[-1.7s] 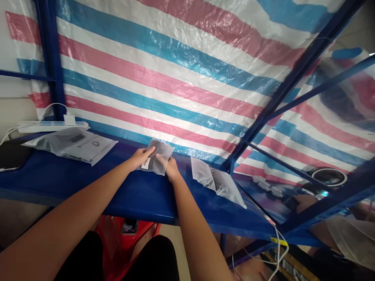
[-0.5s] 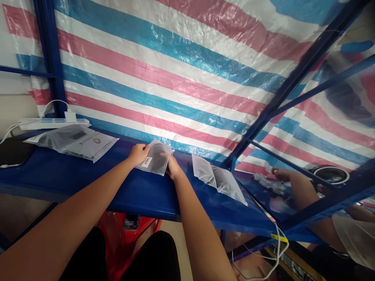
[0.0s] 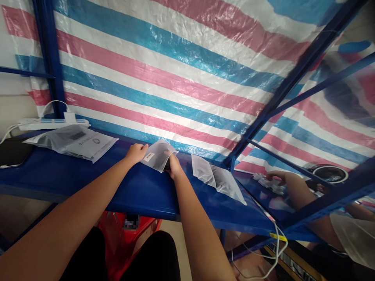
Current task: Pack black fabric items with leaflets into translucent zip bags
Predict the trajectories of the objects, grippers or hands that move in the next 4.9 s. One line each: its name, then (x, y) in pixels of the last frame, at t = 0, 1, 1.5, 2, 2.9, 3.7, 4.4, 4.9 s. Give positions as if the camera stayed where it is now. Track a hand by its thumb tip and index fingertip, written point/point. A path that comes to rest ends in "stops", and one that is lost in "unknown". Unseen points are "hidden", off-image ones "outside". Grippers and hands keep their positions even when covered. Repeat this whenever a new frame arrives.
translucent zip bag: (158, 155) (158, 152) (160, 151) (157, 150) (136, 154) (133, 159) stops
left hand: (148, 146)/(144, 155) (143, 142)/(139, 151) (149, 141)/(147, 147) (147, 144)/(147, 147) (134, 151)/(131, 145) (153, 160)/(144, 161) (153, 161)/(149, 153) (154, 159)/(151, 150)
right hand: (165, 152)/(165, 151) (166, 152)/(166, 151) (168, 151)/(168, 150) (164, 153)/(163, 153) (166, 159)/(159, 163) (165, 154)/(160, 156) stops

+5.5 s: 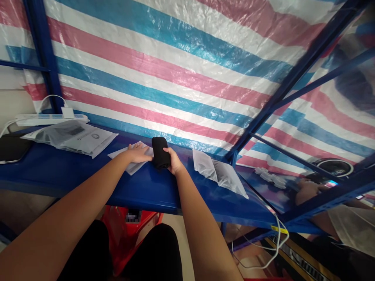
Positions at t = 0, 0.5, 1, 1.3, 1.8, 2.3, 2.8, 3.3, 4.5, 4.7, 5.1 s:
translucent zip bag: (130, 156) (126, 146) (126, 146) (126, 146) (126, 146) (126, 146) (126, 146) (126, 146) (126, 146) (127, 145) (139, 129)
rolled black fabric item: (161, 153) (160, 153) (160, 153) (160, 153) (160, 154) (161, 153) (161, 148) (162, 147) (169, 148) stops
left hand: (153, 159)/(150, 148) (144, 151)/(149, 148) (148, 149)/(147, 148) (146, 147)/(147, 148) (144, 149)/(146, 147) (149, 145)/(151, 143) (156, 142)/(155, 142) (154, 142)/(153, 141) (147, 144)/(144, 141) (143, 150)/(141, 147) (138, 131)/(136, 126)
right hand: (164, 149)/(158, 151) (164, 150)/(158, 151) (163, 150)/(159, 150) (163, 150)/(159, 150) (163, 150)/(159, 151) (164, 149)/(160, 151) (164, 144)/(162, 146) (169, 143)/(164, 146) (173, 144)/(173, 147) (176, 145)/(177, 148) (175, 145)/(177, 147)

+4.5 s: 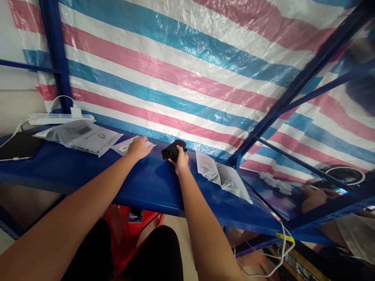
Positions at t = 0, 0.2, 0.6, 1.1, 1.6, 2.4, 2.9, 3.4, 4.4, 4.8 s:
translucent zip bag: (131, 146) (132, 146) (144, 130) (146, 138) (152, 144) (145, 148) (142, 149) (142, 138) (161, 141) (167, 142)
rolled black fabric item: (173, 150) (176, 150) (175, 150) (175, 151) (170, 151) (168, 152) (162, 153) (160, 155) (166, 156) (166, 155)
left hand: (152, 145)/(148, 142) (147, 150)/(145, 148) (143, 132)/(142, 127) (145, 140)/(130, 123) (144, 140)/(143, 138) (155, 154)/(152, 156) (154, 148)/(154, 148) (151, 141)/(153, 142) (160, 151)/(165, 149) (156, 154)/(154, 154)
right hand: (178, 146)/(177, 148) (180, 147)/(181, 149) (179, 146)/(181, 149) (178, 147)/(180, 149) (175, 147)/(174, 148) (171, 148)/(170, 149) (164, 151)/(165, 148) (161, 153)/(162, 149) (167, 150)/(168, 148) (169, 148)/(172, 148)

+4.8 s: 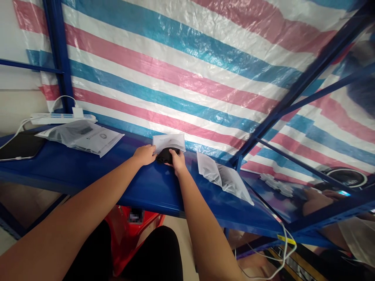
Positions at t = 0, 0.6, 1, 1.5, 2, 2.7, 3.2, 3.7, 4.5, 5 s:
translucent zip bag: (168, 143) (170, 146) (172, 149) (165, 151) (165, 151) (165, 153) (166, 156) (162, 149) (164, 143) (165, 142)
left hand: (157, 154)/(154, 154) (162, 156)/(159, 161) (170, 162)/(167, 167) (169, 161)/(166, 168) (168, 162)/(164, 168) (163, 150)/(165, 151) (161, 158)/(170, 161) (155, 154)/(164, 150) (161, 150)/(162, 152) (161, 150)/(160, 153)
right hand: (169, 149)/(173, 148) (174, 151)/(176, 150) (173, 152)/(176, 149) (165, 155)/(166, 153) (165, 156)/(165, 154) (177, 150)/(174, 153) (184, 155)/(182, 154) (175, 155)/(172, 153) (164, 152)/(161, 149) (165, 150)/(162, 150)

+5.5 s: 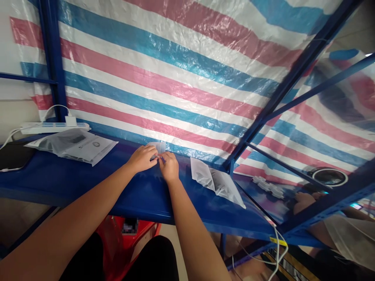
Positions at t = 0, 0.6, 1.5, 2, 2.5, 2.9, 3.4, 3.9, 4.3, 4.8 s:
translucent zip bag: (157, 150) (157, 151) (160, 155) (164, 156) (165, 157) (163, 157) (162, 159) (161, 157) (161, 157) (147, 158)
left hand: (155, 158)/(156, 158) (159, 159)/(159, 162) (164, 165)/(159, 169) (158, 156)/(152, 161) (154, 158)/(150, 161) (150, 153)/(151, 154) (162, 157)/(161, 158) (160, 157)/(160, 157) (160, 158)/(160, 157) (160, 162)/(160, 162)
right hand: (160, 157)/(156, 156) (166, 157)/(163, 157) (170, 158)/(167, 158) (178, 159)/(175, 160) (178, 158)/(177, 156) (178, 157)/(177, 155) (175, 157)/(173, 157) (173, 158)/(171, 158) (173, 158)/(171, 158) (169, 159)/(166, 157)

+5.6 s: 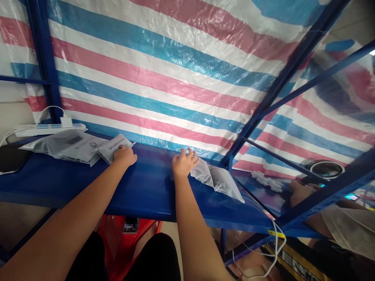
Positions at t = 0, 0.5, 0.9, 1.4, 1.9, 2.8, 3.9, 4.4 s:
translucent zip bag with dark contents: (201, 172) (202, 171) (200, 168) (158, 154) (163, 153) (163, 154) (158, 152) (159, 155)
left hand: (136, 155)/(129, 153) (142, 154)/(142, 150) (139, 155)/(135, 150) (148, 160)/(155, 153) (149, 159)/(154, 158) (152, 160)/(153, 163) (143, 151)/(142, 154) (153, 161)/(151, 161)
right hand: (180, 158)/(182, 152) (191, 165)/(193, 163) (189, 163)/(188, 161) (166, 158)/(162, 155) (154, 161)/(151, 158) (158, 159)/(157, 160) (177, 159)/(176, 159) (175, 160)/(174, 158)

